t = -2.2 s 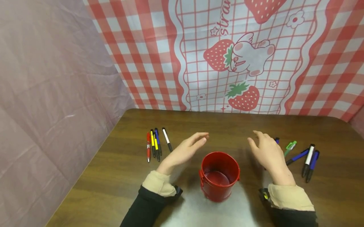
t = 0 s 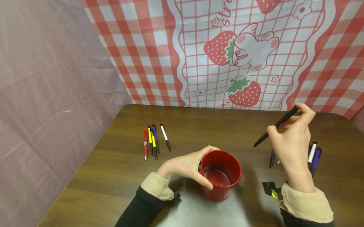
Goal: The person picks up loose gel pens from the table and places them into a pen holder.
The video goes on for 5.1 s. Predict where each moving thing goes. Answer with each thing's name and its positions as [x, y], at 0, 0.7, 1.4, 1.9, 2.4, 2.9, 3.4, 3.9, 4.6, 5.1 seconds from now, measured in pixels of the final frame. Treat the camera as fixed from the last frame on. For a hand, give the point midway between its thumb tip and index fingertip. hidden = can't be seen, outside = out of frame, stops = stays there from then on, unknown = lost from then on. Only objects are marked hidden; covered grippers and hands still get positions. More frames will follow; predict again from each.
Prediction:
black gel pen: [276, 126] [251, 139] [225, 167] stops
right hand: [287, 114] [262, 120] [236, 147] [234, 153] [233, 155] [232, 156] [231, 154] [245, 150] [270, 141] [274, 148]

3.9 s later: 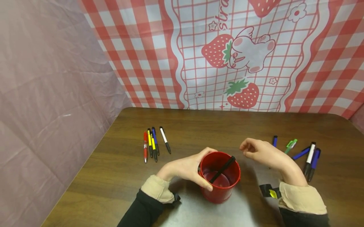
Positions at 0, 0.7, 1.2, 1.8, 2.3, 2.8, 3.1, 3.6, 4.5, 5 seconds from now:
blue gel pen with black grip: [275, 143] [275, 143] [275, 143] [267, 146] [266, 142] [270, 136] [268, 132] [274, 128] [262, 132] [245, 146]
right hand: [243, 151] [269, 142] [272, 148] [277, 154] [273, 154] [268, 141] [267, 137] [269, 128] [264, 126] [252, 128]

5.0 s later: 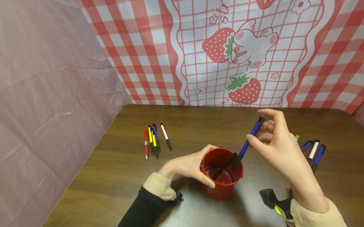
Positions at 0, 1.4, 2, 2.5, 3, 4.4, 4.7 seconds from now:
blue gel pen with black grip: [248, 143] [229, 168] [226, 169] stops
green gel pen: [297, 138] [297, 138] [297, 138] [297, 138] [297, 138] [286, 156] [285, 150]
right hand: [254, 124] [236, 151] [233, 155] [252, 134] [281, 134] [298, 141] [295, 138]

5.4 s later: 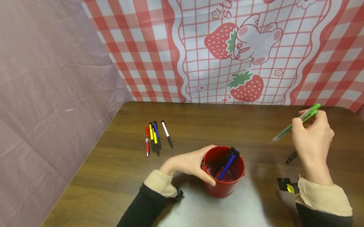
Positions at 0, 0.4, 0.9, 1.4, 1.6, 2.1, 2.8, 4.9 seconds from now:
green gel pen: [296, 123] [274, 125] [253, 141] [238, 157] [237, 161] [231, 165] stops
right hand: [301, 116] [282, 115] [258, 124] [242, 143] [241, 147] [237, 152] [238, 149] [306, 137]

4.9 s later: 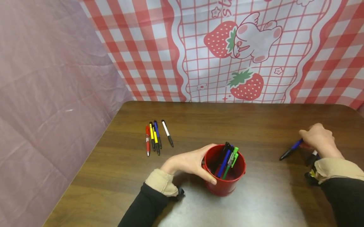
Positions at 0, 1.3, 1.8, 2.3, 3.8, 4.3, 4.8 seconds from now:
blue gel pen with black grip: [293, 148] [267, 137] [245, 154] [234, 167] stops
right hand: [306, 136] [282, 116] [251, 137] [239, 150] unknown

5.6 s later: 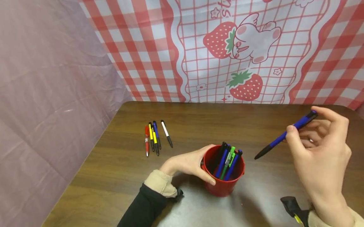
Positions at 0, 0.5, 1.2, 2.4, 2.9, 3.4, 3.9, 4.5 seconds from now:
blue gel pen with blue clip: [286, 135] [252, 149] [235, 168] [234, 165] stops
white gel pen with black grip: [312, 151] [312, 151] [312, 151] [312, 151] [308, 148] [298, 142] [270, 126] [240, 149]
right hand: [305, 117] [262, 133] [244, 150] unknown

